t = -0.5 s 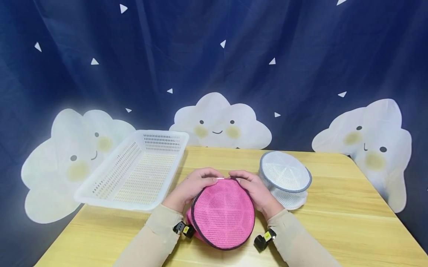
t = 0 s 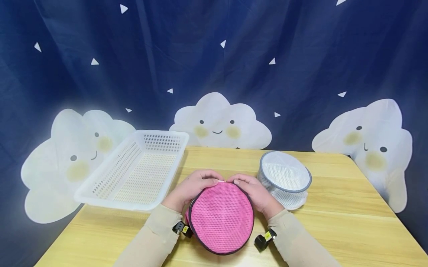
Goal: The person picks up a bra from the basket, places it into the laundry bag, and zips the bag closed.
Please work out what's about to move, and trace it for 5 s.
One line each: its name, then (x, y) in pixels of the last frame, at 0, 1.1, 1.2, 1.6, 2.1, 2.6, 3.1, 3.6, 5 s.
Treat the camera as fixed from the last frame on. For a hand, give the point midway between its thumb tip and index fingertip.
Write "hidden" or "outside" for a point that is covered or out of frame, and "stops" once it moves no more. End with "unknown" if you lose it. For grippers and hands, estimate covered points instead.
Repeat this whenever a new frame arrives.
pink mesh laundry bag: (221, 216) (221, 209) (221, 210) (219, 208) (218, 206) (217, 197) (218, 210) (216, 204) (222, 187)
left hand: (220, 181) (217, 176) (220, 177) (216, 175) (212, 172) (206, 166) (217, 180) (210, 174) (208, 162)
right hand: (229, 181) (237, 175) (236, 175) (236, 175) (237, 175) (240, 174) (233, 179) (236, 177) (242, 172)

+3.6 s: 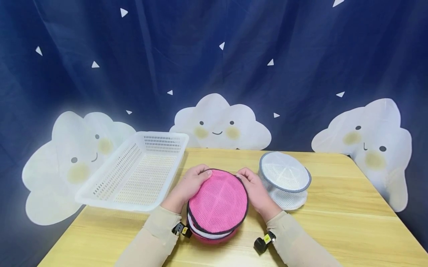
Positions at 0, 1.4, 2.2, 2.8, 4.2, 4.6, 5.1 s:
pink mesh laundry bag: (217, 205) (222, 188) (224, 209) (218, 191) (222, 198) (218, 190) (206, 172)
left hand: (210, 174) (208, 163) (217, 178) (203, 165) (213, 172) (202, 165) (183, 157)

